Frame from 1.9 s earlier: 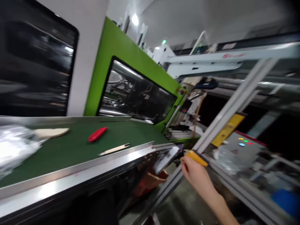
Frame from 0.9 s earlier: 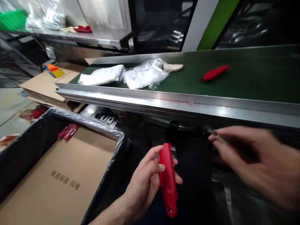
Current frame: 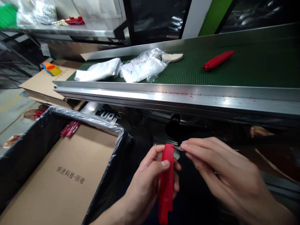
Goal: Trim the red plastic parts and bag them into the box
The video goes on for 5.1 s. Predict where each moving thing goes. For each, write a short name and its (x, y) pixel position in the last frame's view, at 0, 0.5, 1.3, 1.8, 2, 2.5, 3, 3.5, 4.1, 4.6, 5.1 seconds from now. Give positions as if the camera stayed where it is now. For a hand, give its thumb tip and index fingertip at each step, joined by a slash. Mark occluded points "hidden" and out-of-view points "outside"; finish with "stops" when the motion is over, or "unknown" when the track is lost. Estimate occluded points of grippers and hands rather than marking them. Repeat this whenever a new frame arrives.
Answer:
trimming knife with pale handle: (206, 150) (208, 153) (196, 178) (204, 175) (205, 159) (208, 159) (204, 160) (203, 159) (195, 157) (193, 156) (190, 156)
red plastic handle shell: (166, 183) (165, 185) (157, 170) (153, 168) (156, 180) (158, 184) (156, 183) (154, 183) (148, 181) (146, 180) (153, 181)
left hand: (169, 160)/(172, 153) (170, 163)/(173, 158) (158, 148)/(163, 145) (160, 146)/(160, 142) (177, 171)/(166, 158) (179, 176)/(169, 163) (175, 174)/(166, 162) (172, 177)/(166, 162) (162, 169)/(163, 158) (159, 171)/(162, 159) (170, 171)/(165, 160)
right hand: (195, 160)/(183, 152) (194, 160)/(181, 153) (188, 183)/(168, 177) (195, 179)/(179, 171) (194, 167)/(178, 154) (194, 164)/(178, 155) (192, 165)/(178, 153) (191, 161)/(178, 150) (185, 164)/(172, 154) (184, 162)/(171, 153) (173, 153)/(166, 154)

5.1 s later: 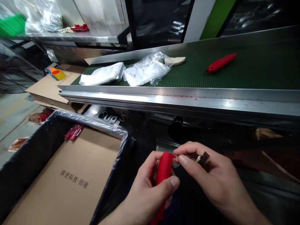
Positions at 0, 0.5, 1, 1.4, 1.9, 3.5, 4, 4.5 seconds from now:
trimming knife with pale handle: (200, 160) (205, 148) (197, 154) (197, 152) (201, 153) hidden hidden (242, 151)
red plastic handle shell: (162, 186) (161, 187) (154, 191) (151, 196) (153, 195) (187, 56) (186, 68) (185, 77)
red plastic handle shell: (221, 63) (221, 63) (221, 63) (221, 63) (221, 63) (221, 63) (223, 56) (194, 129)
left hand: (180, 176)/(174, 164) (178, 173)/(170, 165) (159, 157)/(178, 165) (154, 160)/(178, 174) (153, 159)/(181, 196) (195, 60)/(197, 50) (230, 60)/(228, 49) (215, 132)/(204, 107)
right hand: (183, 157)/(175, 158) (189, 145)/(188, 151) (189, 161)/(181, 152) (189, 166)/(174, 159) (189, 166)/(176, 158) unknown

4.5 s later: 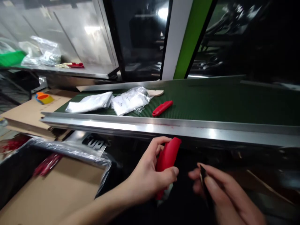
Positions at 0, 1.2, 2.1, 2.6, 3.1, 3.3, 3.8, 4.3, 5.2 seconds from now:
trimming knife with pale handle: (205, 187) (178, 199) outside (173, 198) (174, 195) (174, 196) (172, 198) (171, 203) (175, 200)
red plastic handle shell: (167, 164) outside (132, 209) (128, 221) outside outside outside outside outside
left hand: (182, 169)/(173, 143) (136, 216)/(146, 199) (132, 188)/(140, 175) (141, 207)/(138, 183) (147, 221)/(143, 193) (147, 221)/(144, 192) (138, 218)/(144, 197) (137, 219)/(148, 199) (130, 221)/outside
right hand: (203, 185)/(194, 170) (168, 208)/(154, 199) outside (168, 209)/(153, 200) (165, 204)/(151, 192) (165, 203)/(150, 191) (166, 207)/(153, 196) (164, 213)/(150, 204) (165, 216)/(150, 211)

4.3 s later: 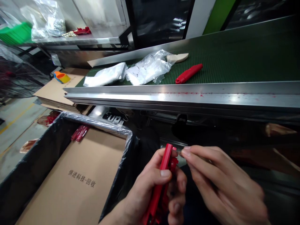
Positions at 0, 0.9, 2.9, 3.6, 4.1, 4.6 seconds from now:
trimming knife with pale handle: (206, 159) (213, 156) (193, 190) (194, 182) (211, 126) (227, 73)
red plastic handle shell: (160, 186) (161, 200) (165, 151) (164, 148) (155, 153) hidden
left hand: (171, 168)/(179, 155) (162, 169)/(190, 180) (156, 130)/(169, 121) (154, 128)/(169, 123) (149, 126)/(165, 116) unknown
right hand: (196, 167)/(184, 157) (198, 168)/(185, 163) (193, 196)/(176, 189) (194, 190)/(177, 183) unknown

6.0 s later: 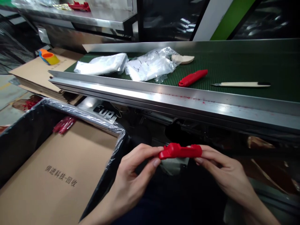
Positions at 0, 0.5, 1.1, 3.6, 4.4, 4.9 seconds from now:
red plastic handle shell: (180, 151) (173, 146) (173, 149) hidden (136, 144) (148, 141)
small clear plastic bag: hidden hidden hidden (142, 71) (150, 153) (160, 151)
left hand: (156, 160)/(165, 150) (149, 145)/(152, 140) (145, 147)/(147, 148) unknown
right hand: (196, 159)/(193, 157) (194, 162)/(191, 155) (201, 151)/(190, 158) (172, 79)/(168, 86) (163, 154)/(160, 150) (171, 151)/(167, 145)

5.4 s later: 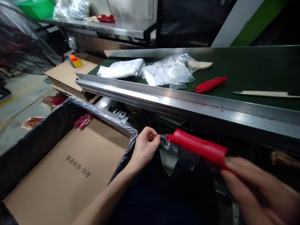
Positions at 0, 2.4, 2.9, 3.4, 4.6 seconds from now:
red plastic handle shell: (210, 85) (210, 85) (210, 85) (221, 78) (197, 143)
red plastic handle shell: (199, 148) (82, 123) (86, 116) (89, 121) (89, 121)
small clear plastic bag: (177, 155) (82, 123) (87, 117) (89, 121) (89, 121)
left hand: (161, 135)/(157, 136) (93, 123)/(90, 122) (93, 115)/(92, 117) (126, 129)/(127, 121) (167, 140)/(168, 144)

